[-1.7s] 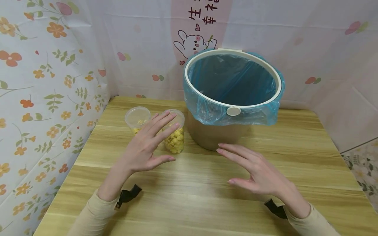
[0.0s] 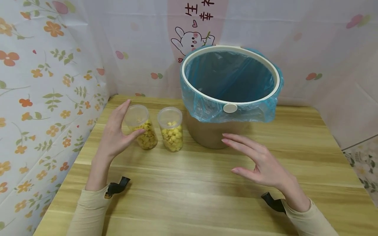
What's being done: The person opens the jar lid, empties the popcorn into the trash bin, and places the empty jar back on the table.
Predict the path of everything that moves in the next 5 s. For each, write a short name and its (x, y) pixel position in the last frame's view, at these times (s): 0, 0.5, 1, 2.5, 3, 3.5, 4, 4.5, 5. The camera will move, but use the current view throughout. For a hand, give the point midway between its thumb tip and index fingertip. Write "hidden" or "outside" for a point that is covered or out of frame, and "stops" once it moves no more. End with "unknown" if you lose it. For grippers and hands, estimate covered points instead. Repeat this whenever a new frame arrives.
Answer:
clear plastic popcorn jar: (142, 130) (143, 130) (144, 130) (144, 132) (166, 138) (196, 148) (215, 155) (226, 161) (227, 162)
clear round jar lid: (136, 115) (137, 115) (137, 115) (142, 114) (167, 125) (204, 139) (231, 150) (251, 157) (253, 161)
left hand: (139, 116) (138, 119) (143, 124) (144, 125) (163, 135) (190, 147) (212, 154) (227, 160) (228, 161)

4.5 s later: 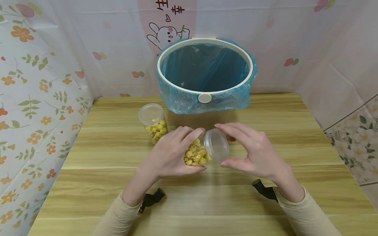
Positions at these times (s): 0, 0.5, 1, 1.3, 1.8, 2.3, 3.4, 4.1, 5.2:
clear round jar lid: (217, 145) (219, 148) (219, 148) (218, 149) (218, 147) (216, 147) (217, 147) (216, 148) (228, 141)
right hand: (220, 145) (217, 147) (216, 149) (216, 150) (217, 145) (217, 149) (217, 149) (219, 154) (229, 142)

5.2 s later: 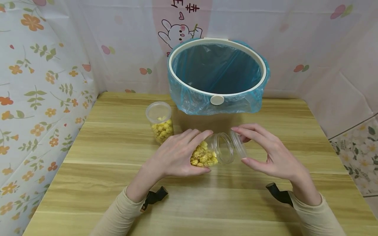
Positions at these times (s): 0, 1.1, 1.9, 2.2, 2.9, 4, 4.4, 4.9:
clear round jar lid: (239, 144) (242, 144) (245, 149) (243, 150) (243, 153) stops
right hand: (239, 145) (243, 145) (243, 148) (242, 150) (243, 153) (244, 145) (252, 132) (261, 118)

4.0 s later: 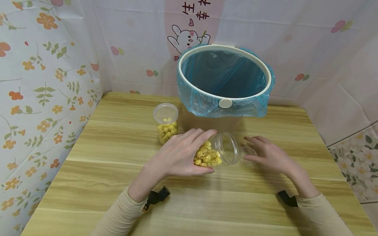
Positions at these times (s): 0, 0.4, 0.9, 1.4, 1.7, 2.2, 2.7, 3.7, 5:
clear plastic popcorn jar: (207, 153) (207, 152) (206, 151) (206, 151) (204, 152) (199, 145) (193, 137) (183, 91) (185, 54)
left hand: (217, 152) (216, 152) (216, 151) (216, 152) (214, 151) (210, 145) (204, 136) (197, 93) (204, 49)
right hand: (247, 148) (255, 136) (264, 122) (273, 107) (277, 97) (279, 87) (278, 82) (268, 81) (269, 83)

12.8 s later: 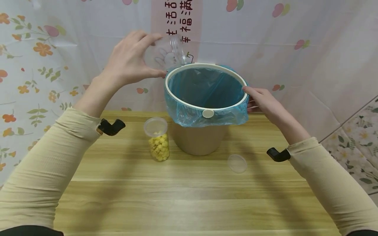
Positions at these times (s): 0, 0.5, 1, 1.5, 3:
clear plastic popcorn jar: (158, 55) (147, 56) (137, 68) (136, 84) (137, 120)
left hand: (165, 55) (149, 55) (142, 66) (141, 82) (141, 117)
right hand: (244, 93) (246, 93) (246, 93) (248, 101) (244, 133)

